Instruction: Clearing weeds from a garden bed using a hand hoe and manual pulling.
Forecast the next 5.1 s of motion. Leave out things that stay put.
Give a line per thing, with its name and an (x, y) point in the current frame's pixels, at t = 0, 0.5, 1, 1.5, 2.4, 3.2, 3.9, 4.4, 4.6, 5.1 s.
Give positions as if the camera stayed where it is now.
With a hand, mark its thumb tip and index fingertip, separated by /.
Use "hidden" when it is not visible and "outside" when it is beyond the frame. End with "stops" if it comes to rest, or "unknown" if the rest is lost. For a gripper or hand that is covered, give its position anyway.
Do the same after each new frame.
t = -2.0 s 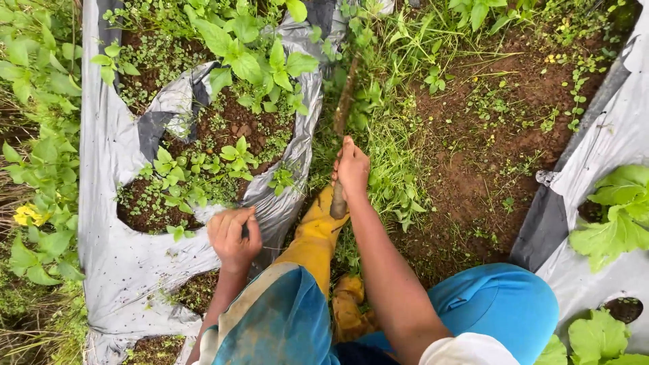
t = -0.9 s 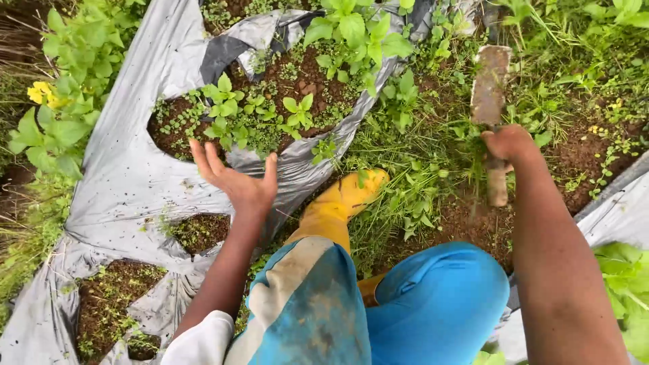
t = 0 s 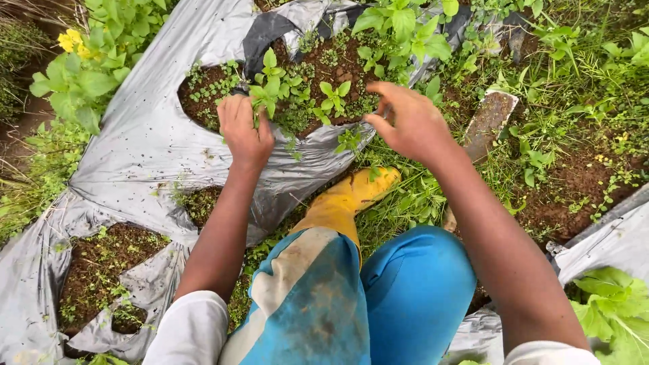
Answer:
bunch of small leafy weeds: (270, 89) (265, 63) (285, 122) (257, 92) (267, 74) (315, 120) (334, 128) (334, 129) (334, 129) (289, 133)
handful of green weed sprigs: (334, 97) (349, 93) (350, 111) (351, 128) (357, 111) (357, 94) (360, 102) (372, 93) (409, 81) hidden
left hand: (261, 106)/(261, 106) (257, 66)/(270, 75) (301, 142)/(280, 112) (258, 102)/(258, 105) (266, 78)/(268, 77) (302, 116)/(306, 112) (336, 124)/(329, 113) (330, 119)/(328, 118) (328, 121)/(328, 119) (304, 125)/(292, 128)
right hand: (371, 117)/(367, 88) (348, 91)/(342, 91) (342, 146)/(368, 144) (358, 137)/(365, 147) (350, 118)/(364, 103) (355, 100)/(368, 117) (359, 100)/(356, 116) (366, 99)/(368, 121) (400, 91)/(395, 91) (354, 135)/(364, 138)

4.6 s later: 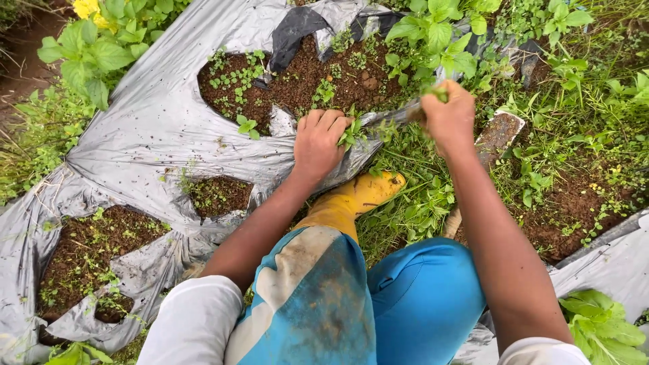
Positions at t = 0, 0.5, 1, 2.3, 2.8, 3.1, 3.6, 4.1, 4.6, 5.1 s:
rusty flat-bladed hand hoe with wooden handle: (491, 147) (491, 147) (491, 147) (491, 147) (489, 157) (487, 153) (546, 130) outside outside outside
bunch of small leafy weeds: (352, 133) (311, 132) (242, 124) (437, 210) hidden hidden hidden hidden hidden hidden
handful of green weed sprigs: (436, 95) hidden hidden (493, 142) hidden hidden hidden hidden hidden hidden
left hand: (348, 125)/(348, 122) (328, 127)/(314, 127) (233, 137)/(234, 132) (415, 216)/(423, 211) (372, 156)/(386, 138) (346, 157)/(367, 135) (352, 152)/(360, 115) (349, 145)/(358, 112) (349, 142)/(363, 105) (352, 143)/(360, 105)
right hand: (426, 104)/(422, 103) (372, 141)/(380, 145) (359, 145)/(374, 151) (504, 133)/(496, 151) (450, 220)/(458, 224) (454, 202)/(459, 207) (589, 160)/(566, 166) outside outside outside

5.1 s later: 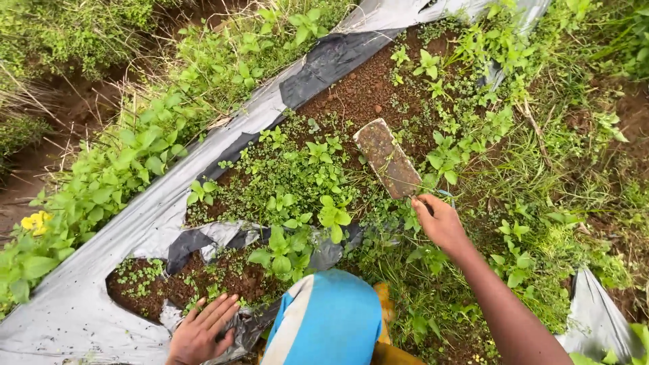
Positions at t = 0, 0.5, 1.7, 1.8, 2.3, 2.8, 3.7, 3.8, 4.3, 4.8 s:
rusty flat-bladed hand hoe with wooden handle: (393, 169) (363, 163) (352, 164) (334, 175) (346, 161) (336, 175) (316, 170) (321, 160) (322, 173) (318, 187)
tangled clump of fine-leaved weeds: (314, 170) (314, 170) (314, 170) (314, 170) (314, 170) (303, 172) (290, 170) (293, 170) (292, 170) (281, 174)
left hand: (235, 331)/(238, 302) (241, 333)/(239, 301) (237, 320)/(216, 291) stops
right hand: (416, 204)/(411, 208) (392, 191)/(389, 202) (372, 197)/(372, 203) (358, 207)/(361, 213) (365, 196)/(367, 199) (364, 203)/(366, 205) (345, 194)/(350, 198) (344, 186)/(351, 188) (350, 198)/(353, 203) (346, 212)/(349, 216)

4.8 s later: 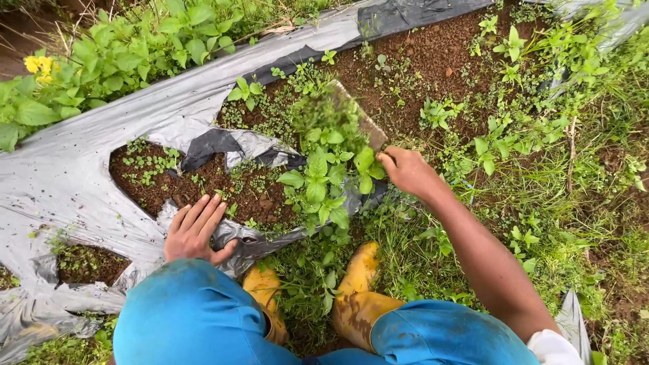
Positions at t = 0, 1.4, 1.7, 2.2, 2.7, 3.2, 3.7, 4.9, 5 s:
rusty flat-bladed hand hoe with wooden handle: (365, 126) (362, 100) (352, 103) (360, 109) (354, 110) (345, 121) (349, 105) (330, 115) (334, 104)
tangled clump of fine-leaved weeds: (322, 106) (322, 107) (318, 105) (321, 108) (318, 108) (316, 109) (318, 105) (306, 118) (308, 113)
right hand: (385, 161)/(383, 168) (377, 135)/(375, 144) (371, 137)/(370, 149) (378, 146)/(379, 150) (377, 146)/(381, 146) (368, 153)/(369, 163) (360, 147)/(363, 161) (357, 150)/(363, 154) (360, 143)/(368, 146)

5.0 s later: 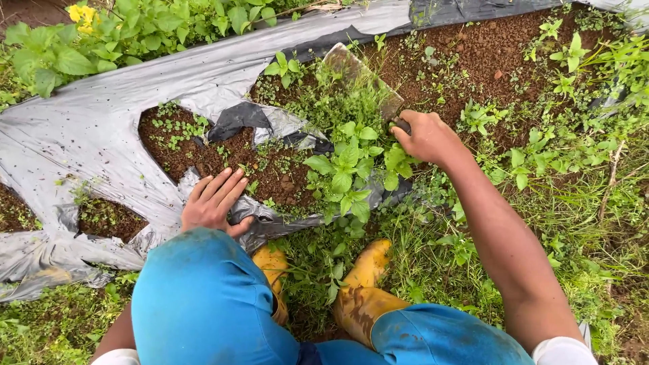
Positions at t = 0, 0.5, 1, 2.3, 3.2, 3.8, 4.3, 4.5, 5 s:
rusty flat-bladed hand hoe with wooden handle: (375, 92) (396, 113) (411, 124) (475, 137) (410, 133) (394, 127) (382, 103) (379, 91) (361, 87)
tangled clump of fine-leaved weeds: (345, 98) (354, 107) (354, 100) (354, 100) (358, 101) (351, 100) (344, 97) (345, 97) (338, 98)
right hand: (396, 137)/(403, 141) (411, 156)/(416, 162) (426, 164)/(422, 173) (466, 173)/(457, 178) (407, 184)/(406, 190) (400, 179)/(405, 183) (392, 147)/(397, 156) (385, 139)/(392, 146) (374, 137)/(381, 142)

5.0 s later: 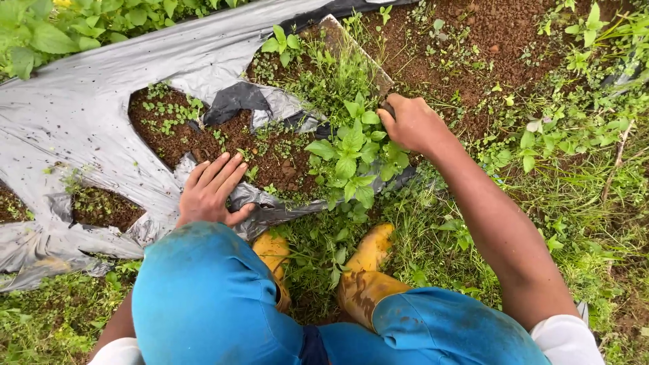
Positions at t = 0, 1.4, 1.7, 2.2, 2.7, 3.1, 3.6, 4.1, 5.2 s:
rusty flat-bladed hand hoe with wooden handle: (365, 67) (404, 89) (403, 86) (395, 95) (392, 99) (391, 130) (395, 127) (388, 102) (431, 106)
small broad-leaved weed seedling: (281, 45) (290, 48) (307, 62) (301, 86) (308, 106) (308, 116) (307, 134) (303, 131) hidden
tangled clump of fine-leaved weeds: (340, 79) (349, 82) (352, 80) (355, 86) (358, 86) (354, 80) (351, 67) (367, 66) (381, 90)
left hand: (257, 202)/(248, 164) (279, 45)/(292, 40) (300, 61)/(306, 56) (305, 89)/(304, 82) (322, 121)/(314, 94) (311, 127)/(305, 124) (306, 137)/(305, 133) (312, 131)/(307, 126) (343, 176)/(355, 176)
right hand: (379, 121)/(386, 125) (417, 129)/(419, 139) (415, 126)/(415, 137) (405, 130)/(408, 143) (404, 140)/(407, 151) (401, 146)/(403, 157) (395, 134)/(397, 142) (397, 139)/(403, 147) (437, 161)/(434, 169)

